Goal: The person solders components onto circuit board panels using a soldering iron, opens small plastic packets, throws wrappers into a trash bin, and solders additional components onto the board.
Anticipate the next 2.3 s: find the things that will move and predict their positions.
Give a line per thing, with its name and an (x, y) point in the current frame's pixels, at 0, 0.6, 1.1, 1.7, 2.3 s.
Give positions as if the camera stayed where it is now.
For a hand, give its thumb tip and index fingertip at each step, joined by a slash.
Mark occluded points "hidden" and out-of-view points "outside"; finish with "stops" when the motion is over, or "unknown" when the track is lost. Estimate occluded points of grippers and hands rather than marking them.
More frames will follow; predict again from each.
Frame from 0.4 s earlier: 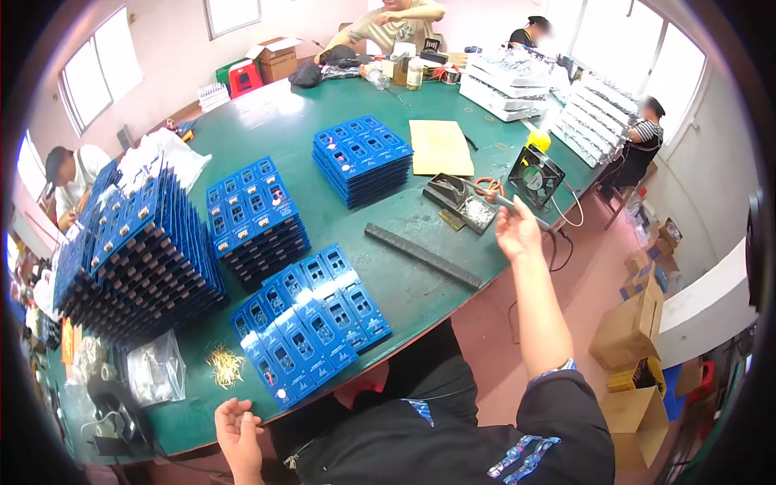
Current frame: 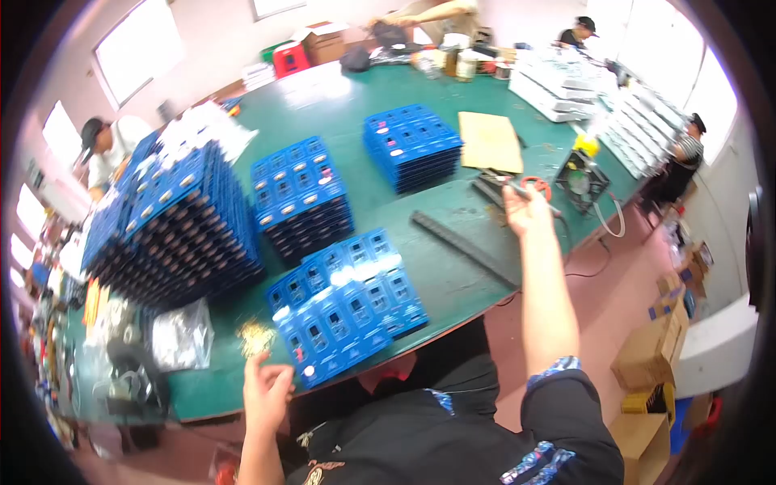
blue circuit board panel: (325, 326) (325, 326) (325, 320) (338, 306) (348, 305)
left hand: (288, 371)/(267, 353) (294, 364)/(272, 343) (296, 358)/(275, 336) (300, 368)/(276, 341) (300, 367)/(280, 342)
right hand: (530, 182)/(520, 183) (483, 236)/(485, 231) (375, 329)/(382, 311) (408, 337)/(404, 320) (421, 336)/(414, 322)

